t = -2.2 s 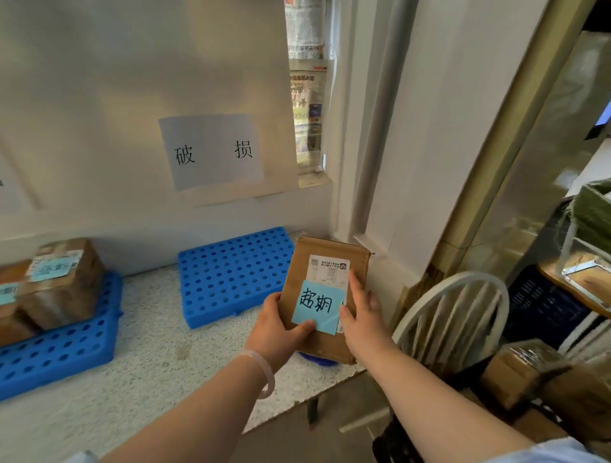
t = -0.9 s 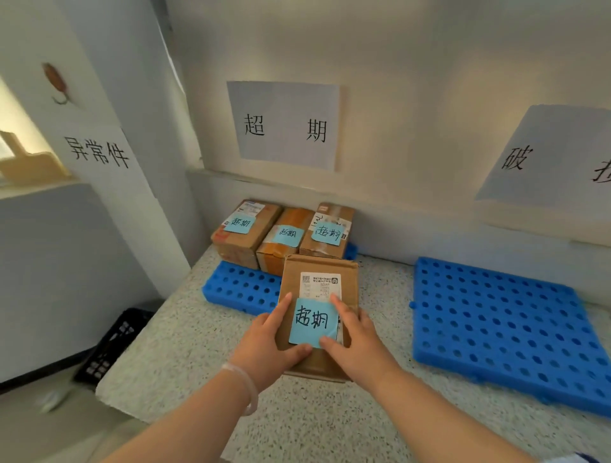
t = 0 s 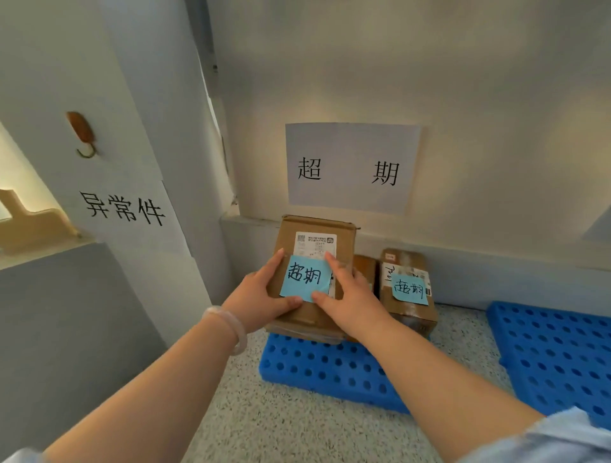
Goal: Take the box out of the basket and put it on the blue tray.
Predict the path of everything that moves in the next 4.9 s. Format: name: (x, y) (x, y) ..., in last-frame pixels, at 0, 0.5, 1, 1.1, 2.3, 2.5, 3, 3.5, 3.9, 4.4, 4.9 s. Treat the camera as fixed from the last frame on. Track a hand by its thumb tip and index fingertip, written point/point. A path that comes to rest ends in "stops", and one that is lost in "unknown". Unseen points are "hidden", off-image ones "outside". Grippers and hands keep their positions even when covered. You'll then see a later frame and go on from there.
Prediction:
wide cardboard box with blue 超期 note and QR label: (311, 277) (304, 263) (306, 256) (306, 256) hidden hidden hidden hidden hidden hidden hidden
left hand: (302, 297)/(281, 245) (296, 269)/(283, 239) (301, 264)/(290, 233) (301, 264)/(288, 232) unknown
right hand: (312, 290)/(328, 249) (304, 266)/(319, 242) (307, 260)/(320, 237) (309, 259)/(324, 236) unknown

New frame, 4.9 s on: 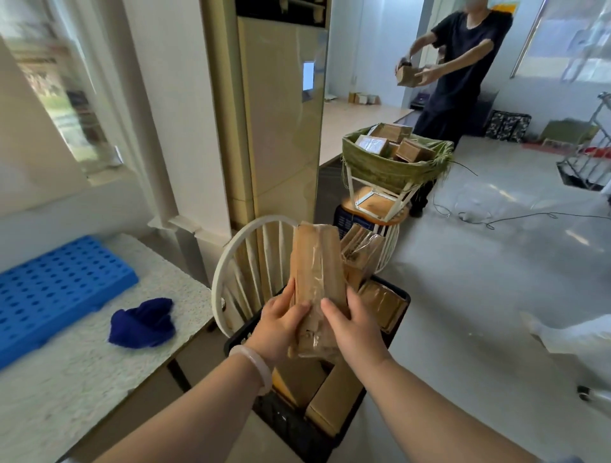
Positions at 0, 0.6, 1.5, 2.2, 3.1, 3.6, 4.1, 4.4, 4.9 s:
flat cardboard box with blue 超期 note and barcode label: (318, 286) (297, 282) (232, 293) outside outside outside outside outside outside
left hand: (317, 298)/(297, 274) (297, 302)/(259, 271) (222, 327)/(190, 274) outside outside outside outside outside outside
right hand: (324, 294)/(334, 277) (312, 296)/(311, 273) (236, 313)/(242, 271) outside outside outside outside outside outside

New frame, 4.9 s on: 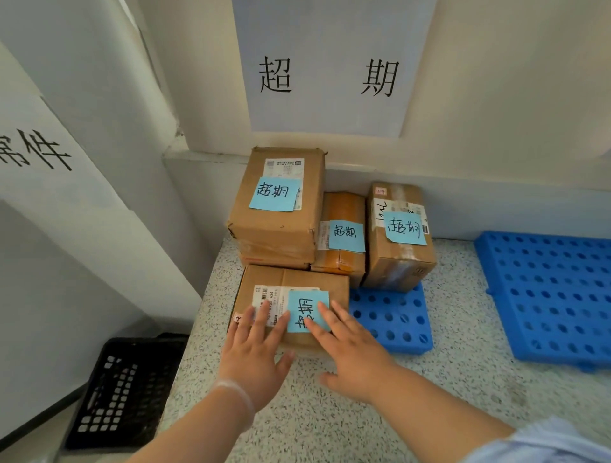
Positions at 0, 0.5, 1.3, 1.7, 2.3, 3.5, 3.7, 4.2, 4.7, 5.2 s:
left hand: (294, 350)/(287, 307) (319, 358)/(303, 308) outside unknown
right hand: (316, 372)/(306, 313) (333, 383)/(332, 319) outside unknown

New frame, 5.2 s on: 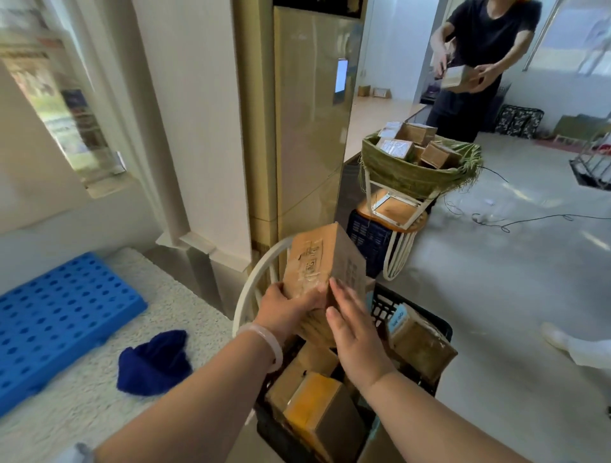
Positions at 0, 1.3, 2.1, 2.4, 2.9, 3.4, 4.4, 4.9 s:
printed cardboard box with blue 破损 note: (325, 277) (106, 335) (93, 332) (91, 341) (99, 349) (105, 407) (129, 349) (101, 371)
left hand: (330, 284)/(292, 282) (114, 379)/(65, 332) (110, 380)/(36, 341) (74, 387)/(28, 350) (59, 401)/(26, 360) (32, 446)/(57, 369) (43, 398)/(26, 370) (31, 389)/(23, 364)
right hand: (328, 301)/(328, 275) (107, 374)/(120, 330) (69, 393)/(88, 345) (93, 379)/(105, 331) (104, 385)/(137, 319) (114, 369)/(139, 298) (141, 332)/(173, 317) (118, 351)/(169, 292)

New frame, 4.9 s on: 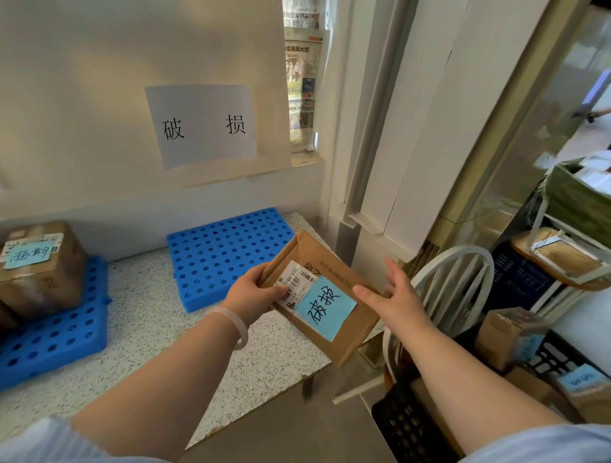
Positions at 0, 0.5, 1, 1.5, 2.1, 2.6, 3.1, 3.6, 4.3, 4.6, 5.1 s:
printed cardboard box with blue 破损 note: (318, 297) (305, 296) (243, 290) (208, 263) (191, 236) stops
small taped cardboard box with blue 破损 note: (587, 393) (587, 393) (587, 393) (587, 393) (587, 393) (587, 393) (587, 393) (587, 393) (587, 393) outside outside
left hand: (288, 288)/(283, 269) (279, 272)/(256, 232) (232, 288)/(208, 248) (209, 275)/(188, 246) (188, 240)/(170, 221) (191, 239)/(167, 218) (258, 280)/(243, 238) (425, 323)/(425, 268) outside outside outside
right hand: (353, 285)/(386, 255) (311, 294)/(332, 261) (250, 288)/(273, 241) (210, 261)/(213, 233) (191, 231)/(195, 213) (193, 234)/(198, 209) (250, 295)/(257, 250) (408, 324)/(423, 276) outside outside outside

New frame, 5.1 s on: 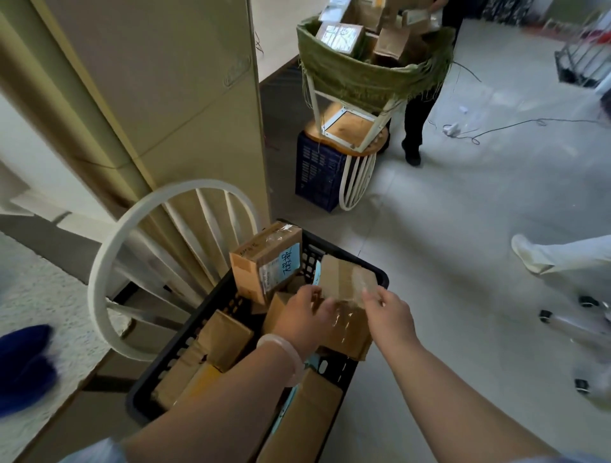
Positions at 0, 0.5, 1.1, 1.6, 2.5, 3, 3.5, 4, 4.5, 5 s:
small taped cardboard box with blue 破损 note: (344, 304) (317, 277) (241, 263) (219, 279) (140, 306) (68, 337) (118, 320) (104, 331) (126, 343) (157, 355)
left hand: (331, 297)/(323, 287) (288, 298)/(276, 266) (257, 302)/(188, 265) (192, 316)/(160, 264) (99, 354)/(53, 319) (133, 373)/(23, 332) (113, 369)/(70, 324) (104, 367)/(39, 324) (111, 389)/(63, 339) (106, 413)/(104, 330)
right hand: (366, 287)/(378, 284) (333, 286)/(350, 263) (260, 287)/(293, 246) (233, 291)/(244, 278) (160, 340)/(196, 294) (89, 414)/(115, 329) (136, 354)/(163, 270) (123, 372)/(145, 280) (114, 314)/(142, 223) (155, 350)/(144, 270)

